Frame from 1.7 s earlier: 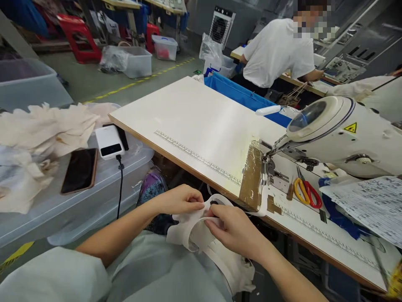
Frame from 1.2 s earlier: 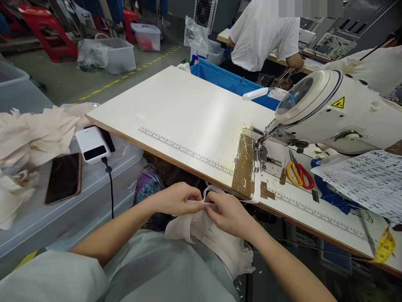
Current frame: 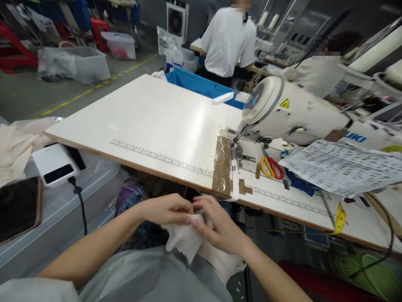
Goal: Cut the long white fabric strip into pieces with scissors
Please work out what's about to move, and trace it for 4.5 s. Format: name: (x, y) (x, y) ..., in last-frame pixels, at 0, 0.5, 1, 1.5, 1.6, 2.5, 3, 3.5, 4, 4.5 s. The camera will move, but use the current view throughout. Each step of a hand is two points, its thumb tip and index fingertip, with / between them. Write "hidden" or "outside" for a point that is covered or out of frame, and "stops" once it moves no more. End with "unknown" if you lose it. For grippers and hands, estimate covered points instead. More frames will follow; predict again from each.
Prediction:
long white fabric strip: (187, 235) (204, 217) (201, 224) (205, 231) (206, 231) (197, 223) (167, 246) outside (140, 209) (161, 198)
right hand: (193, 220)/(192, 214) (208, 218)/(211, 223) (220, 221)/(223, 228) (227, 223)/(232, 238) (230, 224)/(235, 240) (216, 231)/(216, 240) (210, 241)/(202, 240) (174, 280)/(170, 265) (161, 234)/(168, 198) (208, 211)/(202, 198)

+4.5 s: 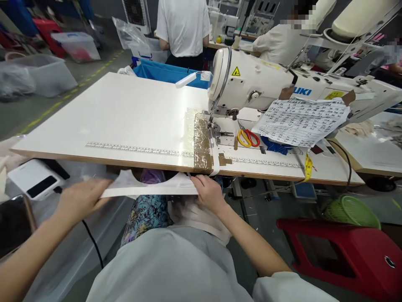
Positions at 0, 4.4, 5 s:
long white fabric strip: (151, 186) (170, 157) (201, 152)
right hand: (197, 188)/(190, 178) (242, 174)/(240, 160) (245, 168)/(246, 156)

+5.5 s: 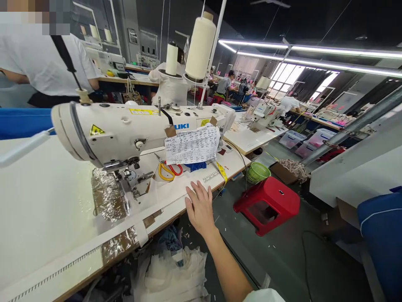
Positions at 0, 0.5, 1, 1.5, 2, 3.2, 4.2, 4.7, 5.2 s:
long white fabric strip: (104, 238) (65, 259) (81, 281) outside outside outside outside outside outside
right hand: (188, 198)/(184, 189) (161, 226)/(153, 210) (148, 255)/(142, 243) outside outside outside outside outside outside

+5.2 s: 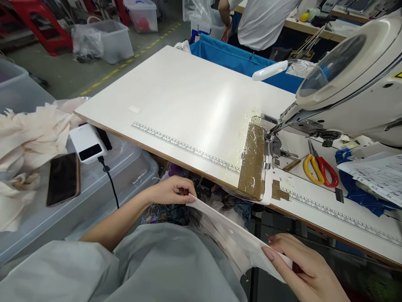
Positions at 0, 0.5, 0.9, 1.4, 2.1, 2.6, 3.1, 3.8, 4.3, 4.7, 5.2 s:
long white fabric strip: (229, 235) (218, 222) (226, 214) (244, 207) (231, 182) (213, 210) (212, 208) (215, 214) (215, 218) (214, 215) (217, 217)
red and yellow handled scissors: (318, 167) (318, 167) (318, 167) (318, 167) (315, 163) (269, 231) (258, 227) (255, 227) (254, 230) (251, 226) (246, 222)
left hand: (195, 200)/(195, 203) (208, 184)/(204, 186) (231, 203)/(229, 201) (249, 197)/(242, 198) (242, 179)/(242, 182) (225, 200)/(224, 204) (221, 204)/(217, 208) (225, 210)/(217, 212) (228, 214)/(218, 217) (227, 211)/(214, 214) (230, 213)/(215, 217)
right hand: (266, 249)/(270, 265) (233, 238)/(236, 254) (244, 211)/(237, 204) (267, 203)/(265, 212) (318, 167)/(321, 170) (261, 240)/(284, 241) (255, 233)/(273, 234) (263, 230)/(267, 231) (263, 227)/(267, 234) (255, 228)/(262, 229) (248, 222)/(256, 226)

